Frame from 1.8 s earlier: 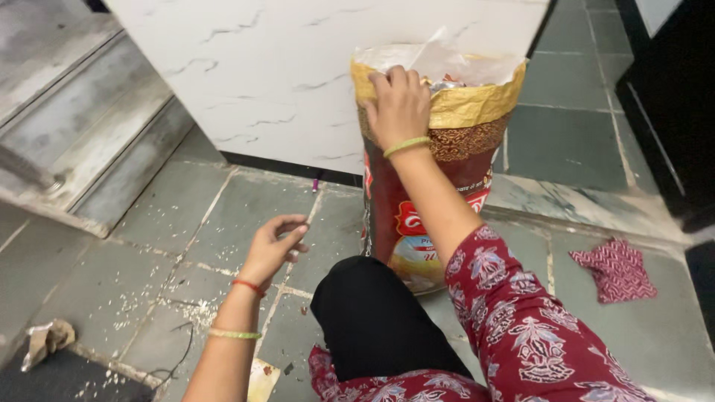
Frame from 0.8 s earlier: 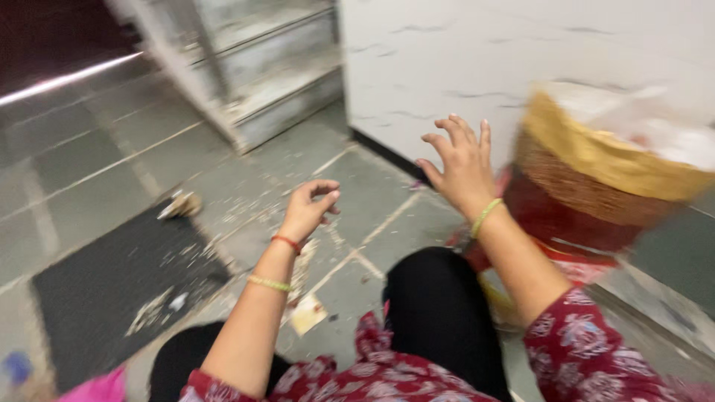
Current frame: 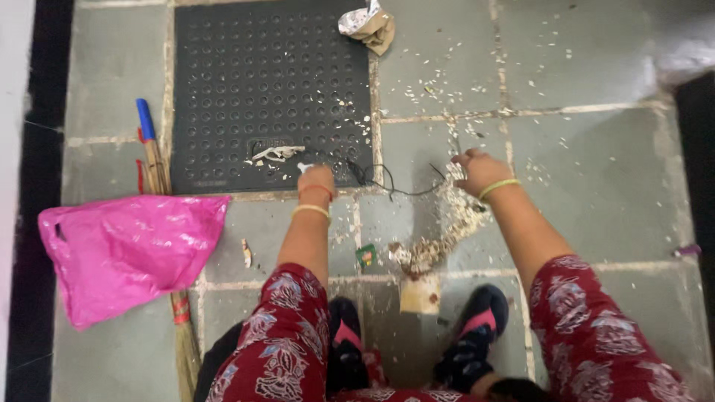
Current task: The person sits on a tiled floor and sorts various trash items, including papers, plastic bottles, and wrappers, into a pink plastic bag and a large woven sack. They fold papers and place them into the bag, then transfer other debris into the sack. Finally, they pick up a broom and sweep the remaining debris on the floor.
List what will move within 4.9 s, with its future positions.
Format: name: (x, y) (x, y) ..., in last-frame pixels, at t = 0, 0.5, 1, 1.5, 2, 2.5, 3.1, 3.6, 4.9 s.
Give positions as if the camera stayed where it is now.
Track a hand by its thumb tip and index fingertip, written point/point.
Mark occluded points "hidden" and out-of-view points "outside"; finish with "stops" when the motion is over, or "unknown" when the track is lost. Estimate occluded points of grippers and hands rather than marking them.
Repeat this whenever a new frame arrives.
crumpled brown paper: (369, 27) (391, 27) (366, 68) (404, 155) (376, 288) (397, 221) (369, 194) (359, 194) (402, 191)
yellowish square card: (420, 294) (420, 294) (420, 294) (420, 294) (420, 294) (420, 294) (420, 294) (406, 231) (424, 204)
small white and red wrapper: hidden hidden hidden hidden hidden hidden (384, 193) (384, 193) (412, 199)
left hand: (326, 184)/(325, 175) (346, 162)/(345, 144) (338, 144)/(337, 125) (359, 198)/(353, 181) (360, 209)/(360, 208) (349, 212)/(349, 207) (372, 204)/(359, 195) (362, 206)/(338, 194) (399, 209)/(384, 189)
right hand: (456, 185)/(454, 161) (411, 67)/(411, 53) (408, 89)/(422, 76) (431, 186)/(437, 172) (402, 297)/(391, 296) (427, 236)/(412, 224) (369, 237)/(373, 217) (410, 236)/(420, 231) (427, 211)/(440, 203)

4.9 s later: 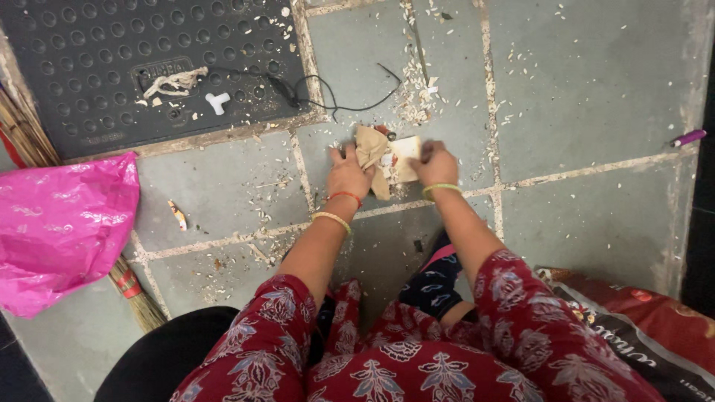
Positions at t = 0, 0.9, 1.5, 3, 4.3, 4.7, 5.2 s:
crumpled brown paper: (372, 154) (412, 158) outside outside hidden hidden hidden
yellowish square card: (404, 159) (420, 178) outside hidden hidden hidden hidden
left hand: (374, 167)/(351, 144) (407, 172)/(401, 144) outside outside (592, 167)/(601, 100) (460, 110)/(448, 96) (206, 117)/(154, 91)
right hand: (410, 162)/(425, 149) (421, 167)/(414, 162) outside outside outside (650, 198)/(659, 194) (498, 131)/(492, 98)

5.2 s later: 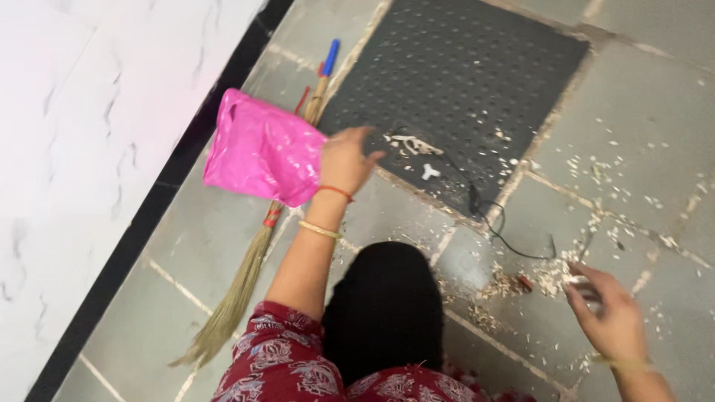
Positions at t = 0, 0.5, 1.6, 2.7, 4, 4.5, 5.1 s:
pink plastic bag: (264, 148) (264, 156) (183, 253) (183, 253) hidden hidden hidden
straw broom with blue handle: (279, 201) (279, 201) (269, 193) (580, 213) hidden hidden hidden
left hand: (380, 159)/(365, 132) (270, 184)/(244, 185) (295, 220)/(282, 209) (510, 263)/(520, 217) unknown
right hand: (564, 287)/(571, 261) (430, 179)/(421, 163) (408, 168)/(399, 158) (555, 212)/(557, 183) unknown

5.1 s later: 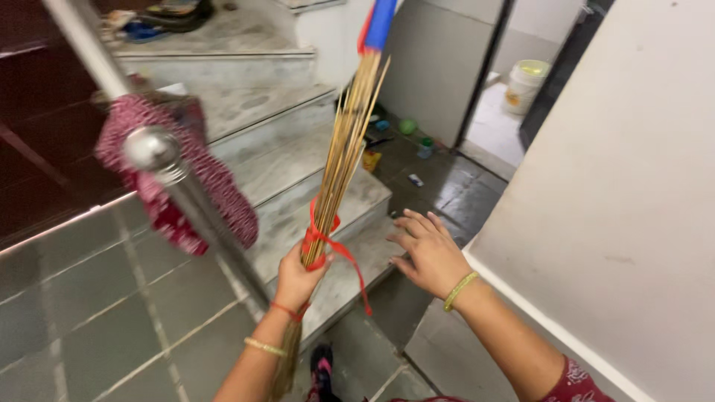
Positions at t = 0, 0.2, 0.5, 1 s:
straw broom with blue handle: (324, 218) (402, 195) (466, 190) (438, 183)
left hand: (332, 259)/(319, 242) (405, 233)/(397, 212) (457, 231)/(453, 206) (445, 222)/(435, 206)
right hand: (393, 262)/(389, 239) (462, 266)/(461, 249) (503, 248)/(516, 258) (452, 240)/(459, 221)

